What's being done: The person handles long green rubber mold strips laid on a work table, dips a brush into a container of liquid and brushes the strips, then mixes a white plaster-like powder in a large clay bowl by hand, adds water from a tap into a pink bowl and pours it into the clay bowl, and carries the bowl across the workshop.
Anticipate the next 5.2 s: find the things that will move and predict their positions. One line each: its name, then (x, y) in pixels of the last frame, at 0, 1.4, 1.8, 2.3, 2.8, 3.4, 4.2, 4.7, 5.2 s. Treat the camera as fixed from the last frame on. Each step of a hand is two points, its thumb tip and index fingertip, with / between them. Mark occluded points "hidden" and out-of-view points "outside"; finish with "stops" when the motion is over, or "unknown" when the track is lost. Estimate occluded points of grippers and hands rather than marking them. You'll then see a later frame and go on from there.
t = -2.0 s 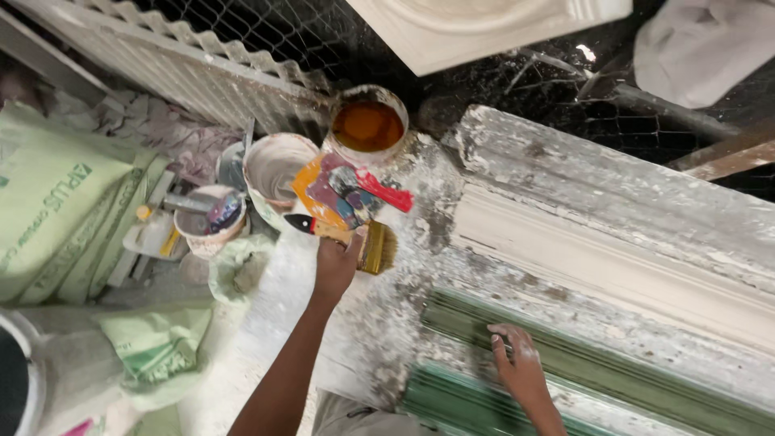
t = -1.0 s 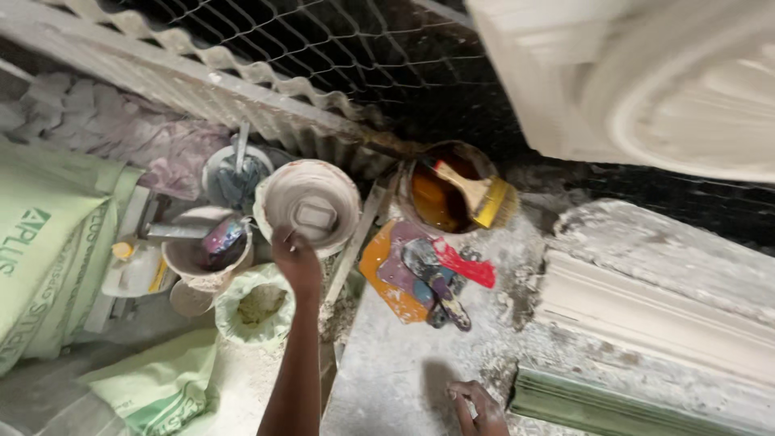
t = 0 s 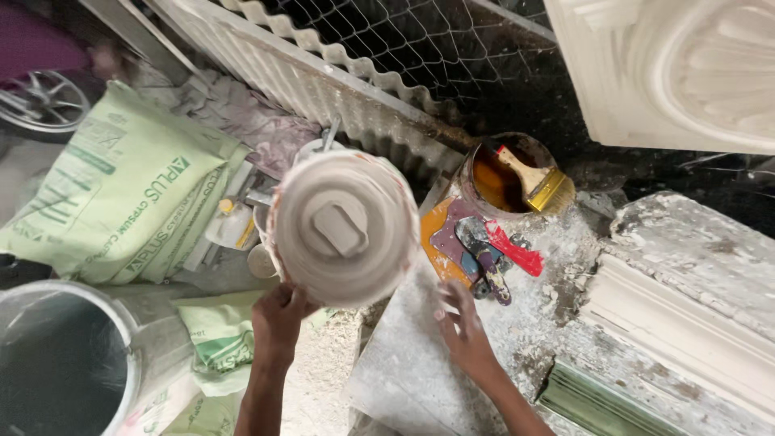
large plaster-coated clay-colored bowl: (343, 228) (441, 395) (442, 395) (442, 395) (442, 395) (442, 395) (443, 389) stops
small black rectangular plastic tub: (338, 229) (447, 365) (453, 377) (444, 369) (445, 382) (462, 361) (473, 375) (477, 353) (449, 377)
left hand: (304, 288)/(310, 294) (383, 365)/(370, 327) (454, 380)/(439, 341) (432, 353)/(426, 321) (450, 358)/(433, 320) (476, 396)/(443, 340) (422, 331)/(418, 322) (415, 324)/(412, 318) (428, 350)/(433, 322)
right hand: (441, 312)/(453, 283) (464, 394)/(471, 325) (481, 377)/(480, 336) (473, 353)/(470, 327) (484, 355)/(461, 332) (486, 348)/(450, 365) (499, 368)/(507, 339) (521, 353)/(481, 336) (495, 353)/(482, 318)

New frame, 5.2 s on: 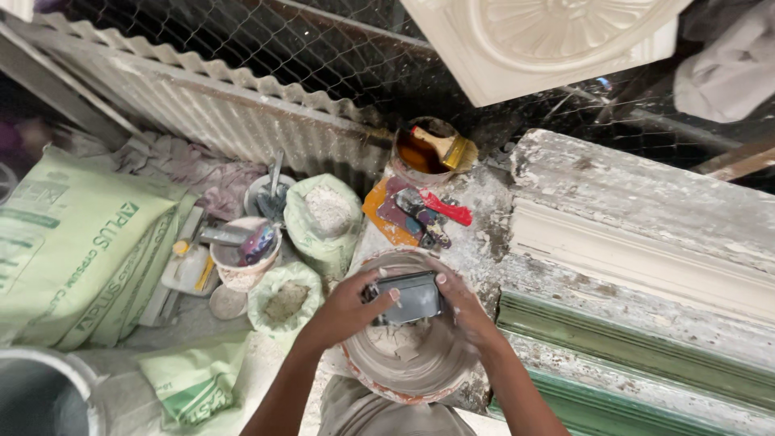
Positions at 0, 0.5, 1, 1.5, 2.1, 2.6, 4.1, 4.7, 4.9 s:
large plaster-coated clay-colored bowl: (409, 329) (409, 329) (420, 331) (440, 352) (500, 348) (454, 305) (405, 298) (402, 318) (387, 310)
small black rectangular plastic tub: (406, 298) (366, 288) (337, 281) (346, 242) (398, 221) stops
left hand: (386, 285)/(387, 269) (299, 277)/(279, 266) (324, 273)/(302, 256) (346, 246)/(341, 246) (397, 298)/(391, 274) (321, 265)/(318, 262) (333, 273)/(346, 263) (370, 336)/(355, 321) (321, 253)/(321, 257)
right hand: (440, 277)/(428, 262) (477, 300)/(485, 281) (478, 349)/(481, 324) (502, 379)/(504, 357) (555, 385)/(551, 360) (521, 328)/(521, 304) (482, 279)/(456, 275) (438, 271)/(440, 258) (449, 270)/(436, 262)

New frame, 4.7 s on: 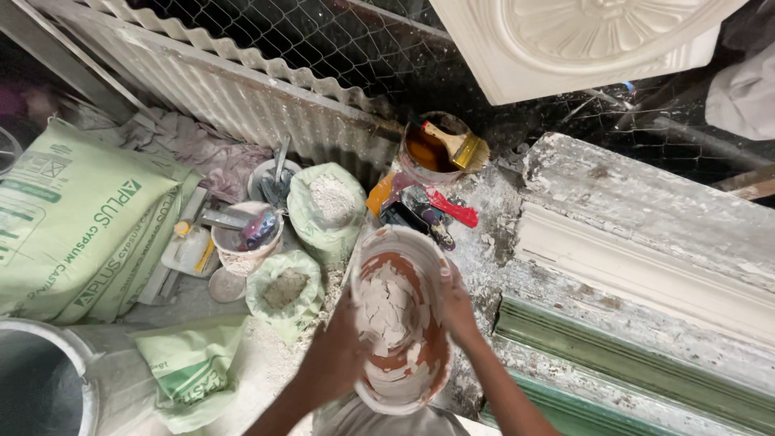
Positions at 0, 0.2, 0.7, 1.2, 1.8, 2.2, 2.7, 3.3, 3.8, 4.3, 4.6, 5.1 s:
large plaster-coated clay-colored bowl: (401, 319) (386, 308) (387, 326) (398, 322) (398, 325) (387, 317) (369, 318) (374, 314) (373, 313) (368, 315) (378, 313) (377, 307)
metal scraper with dark purple handle: (429, 216) (429, 216) (429, 216) (425, 208) (393, 290) (409, 323) (410, 301) (421, 312) (385, 278) (409, 292) (388, 289) (370, 255)
left hand: (367, 335)/(353, 318) (322, 247)/(322, 250) (373, 319)/(362, 279) (340, 300)/(308, 273) (399, 303)/(393, 279) (393, 323)/(398, 306) (410, 316)/(411, 306) (396, 303)/(401, 286) (369, 273)/(360, 245) (393, 278)/(385, 254) (361, 297)/(361, 269) (323, 261)/(340, 242)
right hand: (441, 273)/(443, 259) (451, 272)/(439, 263) (454, 250)/(428, 246) (441, 222)/(448, 205) (466, 269)/(460, 252) (440, 257)/(419, 250) (437, 265)/(425, 255) (435, 266)/(424, 253) (433, 267)/(425, 252) (429, 282)/(422, 261) (431, 288)/(425, 256) (380, 238)/(368, 226)

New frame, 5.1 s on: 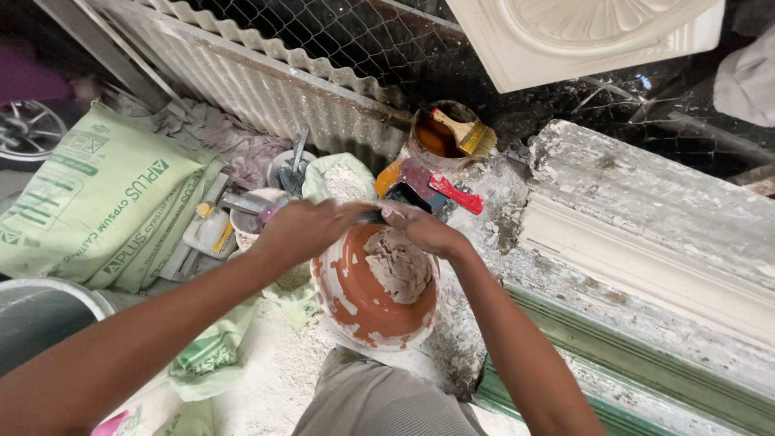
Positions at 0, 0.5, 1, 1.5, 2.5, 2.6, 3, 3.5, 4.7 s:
large plaster-coated clay-colored bowl: (377, 280) (365, 285) (359, 284) (367, 296) (390, 322) (390, 326) (406, 320) (408, 315) (409, 301)
metal scraper with dark purple handle: (366, 217) (348, 223) (322, 306) (317, 294) (341, 321) (352, 331) (401, 377) (379, 351) (441, 303)
left hand: (328, 233)/(345, 217) (302, 253)/(309, 240) (282, 295)/(296, 286) (322, 322)/(327, 308) (335, 374)/(333, 359) (343, 386)/(344, 373) (381, 393)/(383, 388) (377, 383)/(375, 380) (442, 330)/(428, 323)
right hand: (384, 215)/(374, 206) (364, 218)/(357, 212) (352, 231)/(352, 218) (364, 246)/(357, 228) (423, 362)/(439, 321) (421, 366)/(444, 335) (421, 371)/(413, 365) (429, 369)/(427, 358) (449, 281)/(447, 252)

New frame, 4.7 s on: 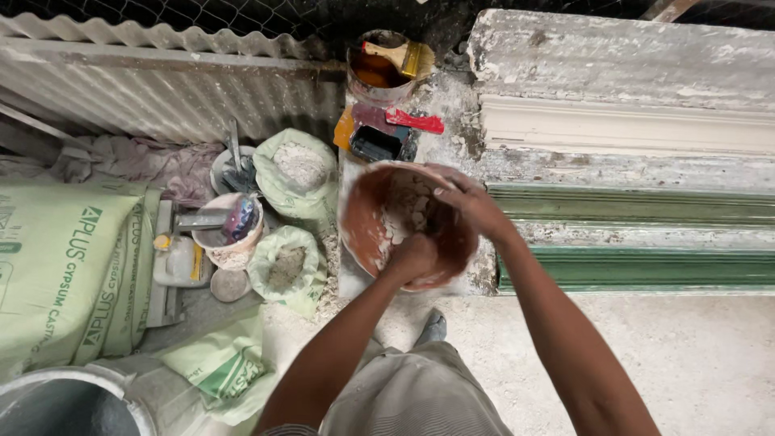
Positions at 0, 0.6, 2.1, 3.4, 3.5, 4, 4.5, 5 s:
large plaster-coated clay-colored bowl: (409, 225) (404, 226) (383, 228) (367, 235) (367, 231) (370, 227) (361, 223) (361, 224)
metal scraper with dark purple handle: (432, 225) hidden hidden (342, 212) (340, 213) (332, 218) (324, 223) (319, 192)
left hand: (442, 248)/(427, 248) (407, 237)/(407, 241) (359, 215)/(357, 220) (353, 243)/(346, 238) (358, 245)/(351, 239) (376, 230)/(372, 222) (318, 248)/(314, 234) (301, 242)/(295, 217)
right hand: (436, 197)/(424, 172) (429, 196)/(414, 168) (369, 180)/(359, 169) (325, 192)/(315, 191) (329, 184)/(319, 184) (337, 173)/(327, 178) (325, 164)/(320, 161) (320, 168)/(314, 165)

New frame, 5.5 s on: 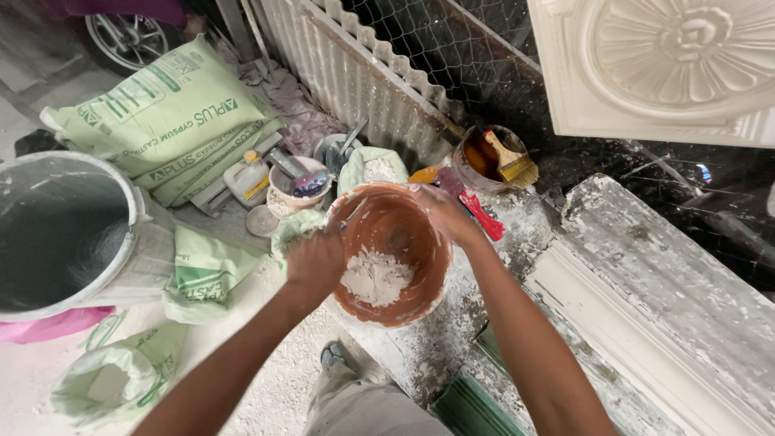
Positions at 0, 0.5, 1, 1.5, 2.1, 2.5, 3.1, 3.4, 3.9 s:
large plaster-coated clay-colored bowl: (387, 254) (394, 263) (394, 255) (383, 255) (411, 272) (401, 283) (386, 290) (379, 282) (378, 284)
metal scraper with dark purple handle: (349, 218) (428, 264) (372, 219) (383, 226) (424, 245) (427, 277) (407, 298) (410, 309) (357, 315)
left hand: (339, 243)/(334, 236) (396, 263)/(394, 268) (371, 245)/(363, 231) (364, 255)/(365, 254) (392, 286)/(398, 278) (411, 298)/(409, 308) (411, 321)/(395, 301) (392, 335)/(384, 312) (350, 354)/(348, 327)
right hand: (414, 189)/(407, 188) (439, 205)/(423, 206) (443, 207)/(428, 202) (432, 211)/(424, 203) (478, 239)/(463, 232) (466, 253)/(450, 241) (433, 257)/(419, 242) (421, 247)/(413, 235) (415, 241)/(407, 228)

